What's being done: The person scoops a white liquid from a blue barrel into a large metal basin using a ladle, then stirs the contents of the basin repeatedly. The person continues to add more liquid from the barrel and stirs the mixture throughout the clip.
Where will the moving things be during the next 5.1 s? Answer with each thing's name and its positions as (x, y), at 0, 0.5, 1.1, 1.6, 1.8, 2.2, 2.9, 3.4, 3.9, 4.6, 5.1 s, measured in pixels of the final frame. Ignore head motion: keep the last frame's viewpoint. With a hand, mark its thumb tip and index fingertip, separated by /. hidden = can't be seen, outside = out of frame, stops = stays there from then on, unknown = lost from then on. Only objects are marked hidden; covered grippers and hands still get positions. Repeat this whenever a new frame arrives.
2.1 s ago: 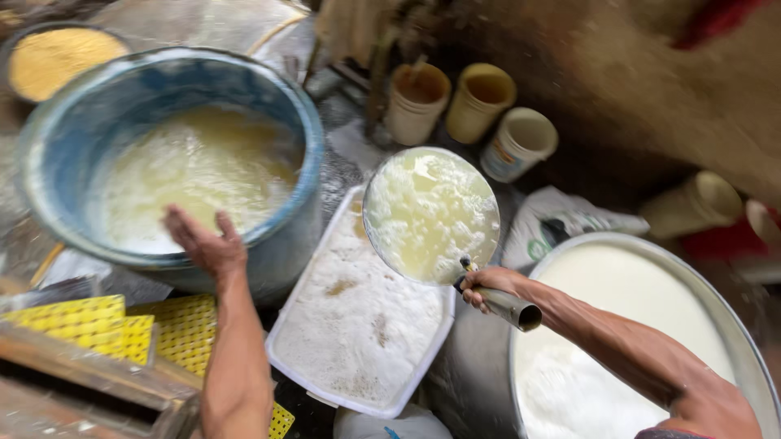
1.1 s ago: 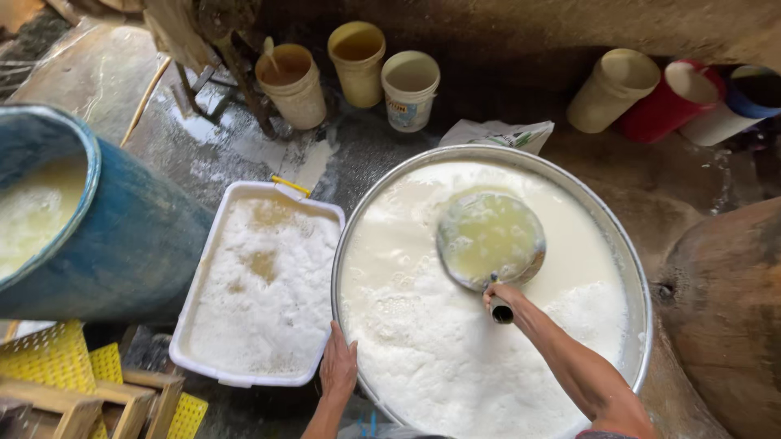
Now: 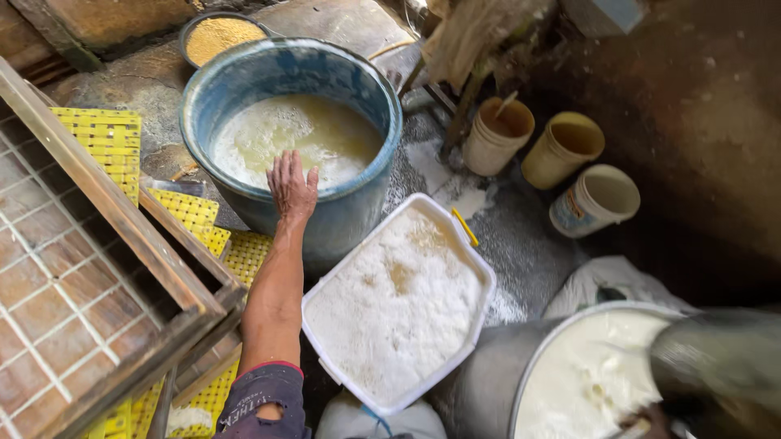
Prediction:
large metal ladle: (720, 372) (354, 97) (315, 124) (271, 136) (270, 119) (357, 122) (589, 402) outside outside outside (667, 387)
left hand: (317, 169)/(295, 149) (310, 164)/(297, 154) (304, 162)/(293, 154) (302, 164)/(290, 151) (301, 166)/(281, 147) (298, 163)/(273, 145) (407, 361)/(395, 331) outside outside outside outside
right hand: (645, 402)/(637, 407) (377, 165)/(378, 175) (334, 154)/(340, 154) (287, 174)/(289, 176) (295, 163)/(296, 164) (386, 179)/(390, 183) outside outside outside outside (670, 429)/(673, 420)

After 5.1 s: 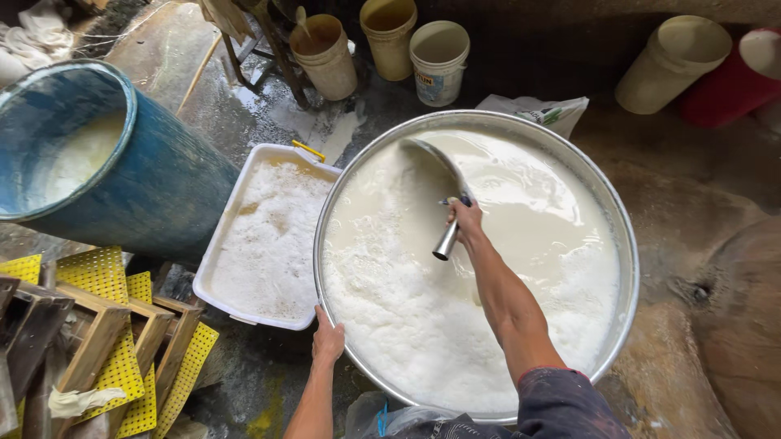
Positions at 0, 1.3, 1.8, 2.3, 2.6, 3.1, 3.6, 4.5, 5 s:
large metal ladle: (436, 173) (565, 294) (490, 214) (399, 192) (410, 233) (510, 265) (550, 292) (413, 174) (434, 228)
left hand: (340, 326)/(313, 307) (349, 337)/(318, 317) stops
right hand: (451, 204)/(459, 196) (578, 352)/(586, 340) (497, 265)/(501, 270) (425, 215)/(430, 205) (437, 253)/(439, 229) (534, 296)/(548, 278) (559, 357)/(567, 349) (437, 208)/(441, 200) (460, 249)/(467, 224)

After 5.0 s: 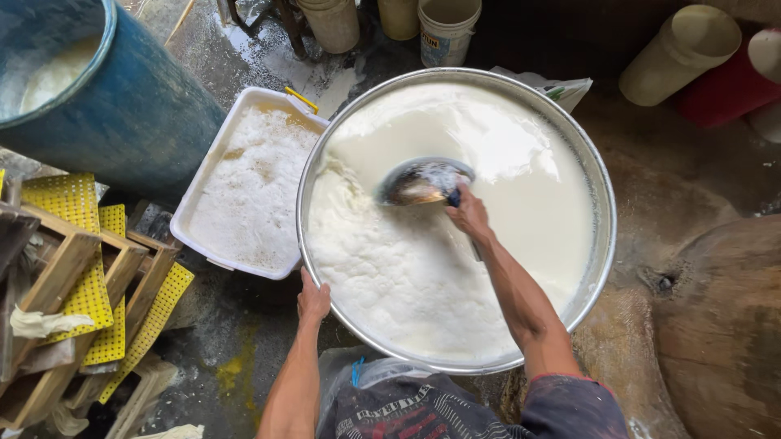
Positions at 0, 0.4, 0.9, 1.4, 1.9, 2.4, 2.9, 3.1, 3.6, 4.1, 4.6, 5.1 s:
large metal ladle: (423, 184) (505, 221) (536, 250) (469, 165) (386, 152) (462, 197) (540, 250) (535, 244) (475, 158) (386, 140) (430, 198) (519, 248)
right hand: (447, 208)/(457, 184) (522, 252)/(537, 243) (532, 311)/(540, 304) (472, 220)/(476, 225) (421, 171)/(424, 159) (486, 219)/(502, 194) (557, 301)/(572, 288) (537, 303)/(547, 294) (480, 213)/(483, 218) (418, 164)/(422, 155) (455, 224)/(464, 201) (539, 301)/(552, 285)

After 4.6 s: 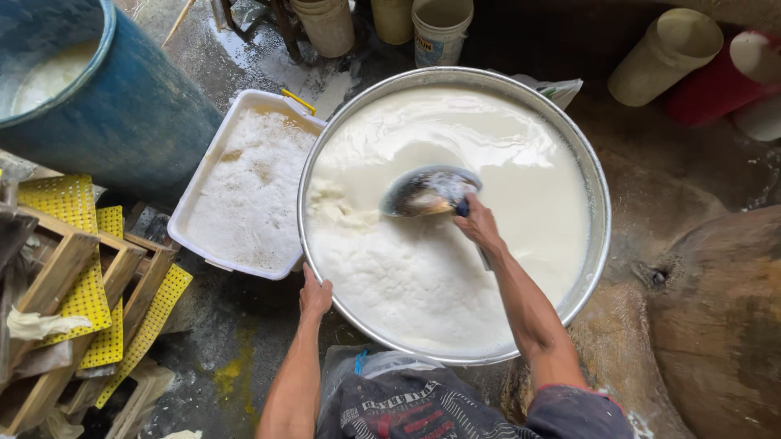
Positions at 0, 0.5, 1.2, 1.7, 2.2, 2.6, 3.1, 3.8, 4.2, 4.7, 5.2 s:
large metal ladle: (431, 193) (519, 239) (479, 166) (399, 125) (438, 177) (512, 215) (523, 222) (422, 125) (394, 174) (475, 211) (527, 250)
right hand: (456, 217)/(464, 195) (540, 290)/(553, 274) (479, 221)/(482, 223) (425, 161)/(428, 153) (463, 196)/(472, 172) (537, 246)/(547, 234) (525, 280)/(529, 276) (444, 172)/(447, 163) (419, 190)/(423, 164) (495, 237)/(508, 213) (535, 308)/(554, 295)

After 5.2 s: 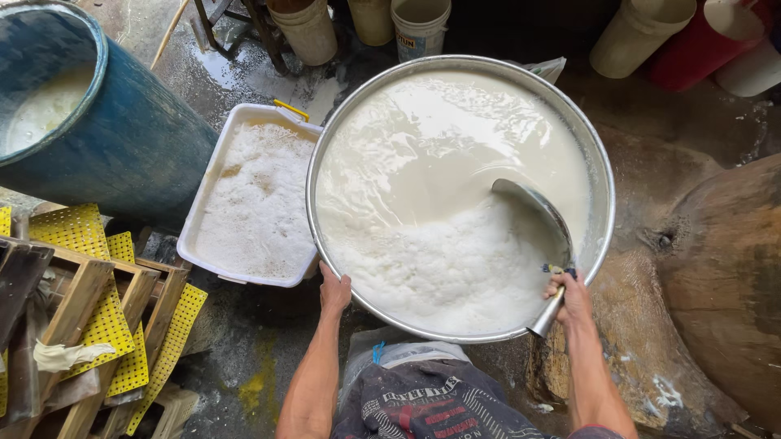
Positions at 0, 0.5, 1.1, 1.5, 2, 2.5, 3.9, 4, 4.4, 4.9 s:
large metal ladle: (538, 221) (489, 159) (392, 128) (417, 177) (508, 208) (530, 212) (421, 186) (428, 195) (474, 233) (451, 134)
left hand: (345, 277)/(318, 260) (344, 278)/(317, 262) (343, 281)/(315, 267) (345, 279)/(318, 263) (346, 276)/(318, 261) (347, 276)/(318, 262) (344, 278)/(317, 262) (345, 279)/(318, 263) (351, 275)/(322, 259) (272, 284)/(257, 273)
right hand: (554, 275)/(570, 262) (494, 213)/(496, 214) (421, 151)/(422, 144) (443, 191)/(447, 167) (534, 240)/(541, 226) (537, 270)/(542, 263) (442, 198)/(446, 178) (451, 210)/(455, 193) (494, 247)/(502, 237) (480, 218)/(490, 202)

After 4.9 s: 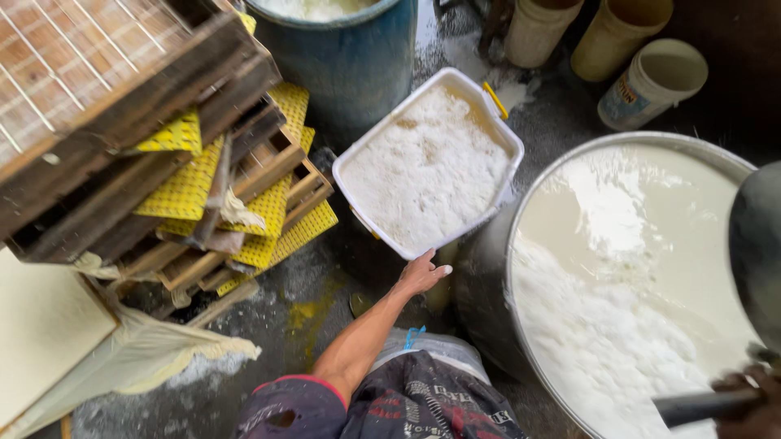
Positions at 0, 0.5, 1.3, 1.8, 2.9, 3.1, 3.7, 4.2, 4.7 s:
large metal ladle: (759, 262) (532, 138) outside outside outside outside (576, 252) (681, 290) (720, 280)
left hand: (447, 272)/(429, 249) (357, 188)/(344, 168) (332, 1)/outside outside (336, 8)/outside (361, 82)/(359, 67) (365, 220)/(363, 212) (506, 285)/(487, 254) (501, 285)/(485, 254)
right hand: (738, 362)/(757, 352) (464, 203)/(465, 207) outside outside (395, 7)/(398, 7) (450, 57)/(449, 59) (556, 307)/(559, 307) (642, 332)/(642, 331) (666, 307)/(665, 309)

